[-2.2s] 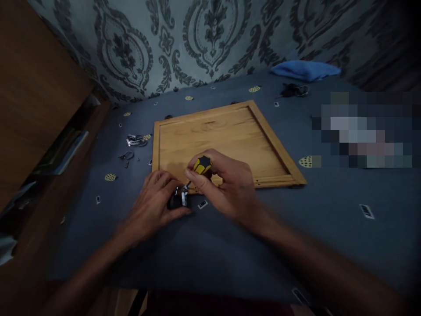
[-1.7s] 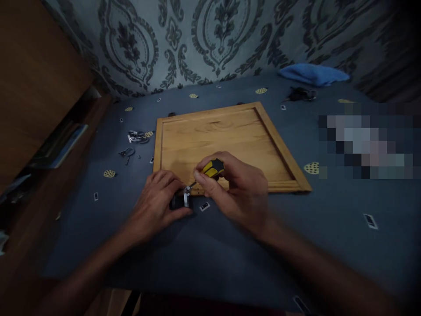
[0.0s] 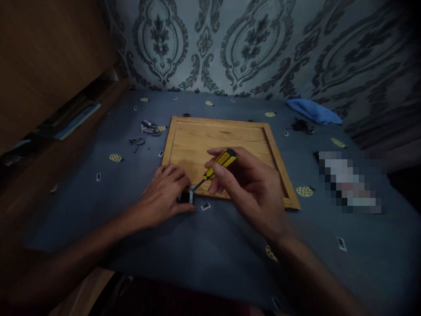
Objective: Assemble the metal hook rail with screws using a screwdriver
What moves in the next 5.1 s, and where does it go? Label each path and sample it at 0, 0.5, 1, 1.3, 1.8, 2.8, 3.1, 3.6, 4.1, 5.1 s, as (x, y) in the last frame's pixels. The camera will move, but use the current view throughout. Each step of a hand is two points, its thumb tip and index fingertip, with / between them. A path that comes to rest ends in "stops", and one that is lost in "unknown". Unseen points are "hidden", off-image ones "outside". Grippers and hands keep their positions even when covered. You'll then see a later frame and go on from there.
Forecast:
yellow and black screwdriver: (216, 169) (210, 169) (216, 170) (225, 168) (223, 171) (215, 157) (207, 157) (202, 161) (208, 160) (236, 168)
left hand: (195, 207)/(188, 191) (195, 208)/(188, 191) (195, 206)/(190, 189) (195, 207)/(190, 189) (194, 207)/(190, 189) (195, 206)/(188, 190) (195, 205)/(188, 188) (197, 205)/(196, 180) (197, 205)/(189, 188) (199, 208)/(189, 188)
right hand: (208, 164)/(207, 158) (197, 166)/(209, 169) (202, 168)/(206, 167) (210, 166)/(219, 168) (209, 168)/(217, 175) (194, 153)/(218, 159) (197, 155)/(211, 162) (190, 163)/(201, 167) (192, 154)/(208, 165) (230, 157)/(232, 169)

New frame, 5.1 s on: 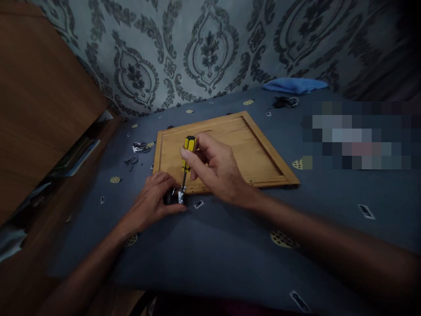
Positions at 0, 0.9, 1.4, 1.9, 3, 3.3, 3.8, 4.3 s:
yellow and black screwdriver: (187, 155) (179, 156) (182, 152) (181, 155) (176, 159) (175, 157) (177, 158) (181, 154)
right hand: (173, 147)/(190, 159) (171, 157)/(180, 163) (174, 150)/(187, 160) (171, 154)/(184, 164) (164, 164)/(187, 167) (170, 165)/(180, 169) (166, 165)/(185, 167) (172, 159)/(185, 165)

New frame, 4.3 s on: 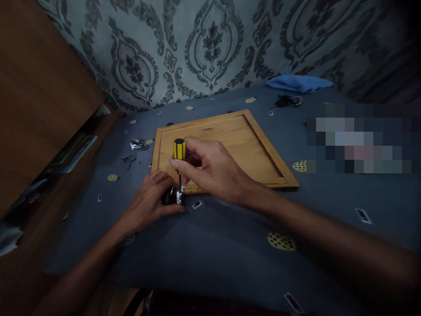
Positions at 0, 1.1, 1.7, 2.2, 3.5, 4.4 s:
yellow and black screwdriver: (180, 155) (170, 158) (164, 157) (163, 157) (168, 156) (164, 157)
right hand: (170, 160)/(184, 167) (164, 167)/(176, 168) (157, 165)/(165, 168) (159, 165)/(171, 167) (163, 161)/(178, 163) (161, 163)/(176, 167)

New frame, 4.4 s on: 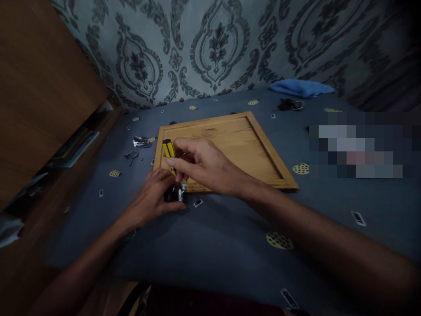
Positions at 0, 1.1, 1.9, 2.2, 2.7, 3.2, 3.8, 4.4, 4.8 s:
right hand: (166, 161)/(182, 164) (163, 157)/(180, 162) (165, 153)/(180, 159) (165, 156)/(180, 160) (165, 161)/(177, 164) (161, 159)/(173, 166) (159, 157)/(173, 162) (167, 161)/(178, 164) (161, 160)/(174, 163)

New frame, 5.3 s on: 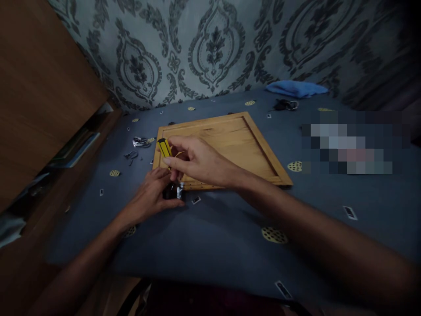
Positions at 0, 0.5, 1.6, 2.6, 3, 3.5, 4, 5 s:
left hand: (186, 201)/(182, 180) (185, 200)/(181, 181) (186, 200)/(178, 187) stops

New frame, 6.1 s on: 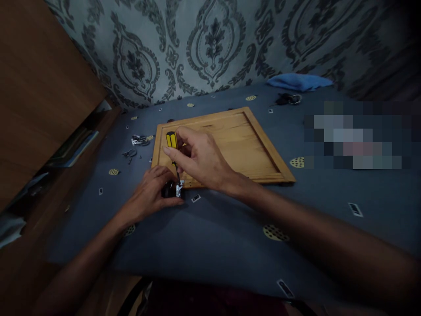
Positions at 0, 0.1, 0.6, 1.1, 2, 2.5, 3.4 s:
yellow and black screwdriver: (173, 148) (173, 149) (170, 153) (167, 154) (167, 152) (170, 153) (165, 156)
right hand: (162, 148)/(178, 153) (162, 148)/(178, 153) (160, 156)/(175, 154) (159, 157)/(181, 159) (159, 156)/(175, 154) (163, 156)/(164, 157) (160, 163)/(180, 164)

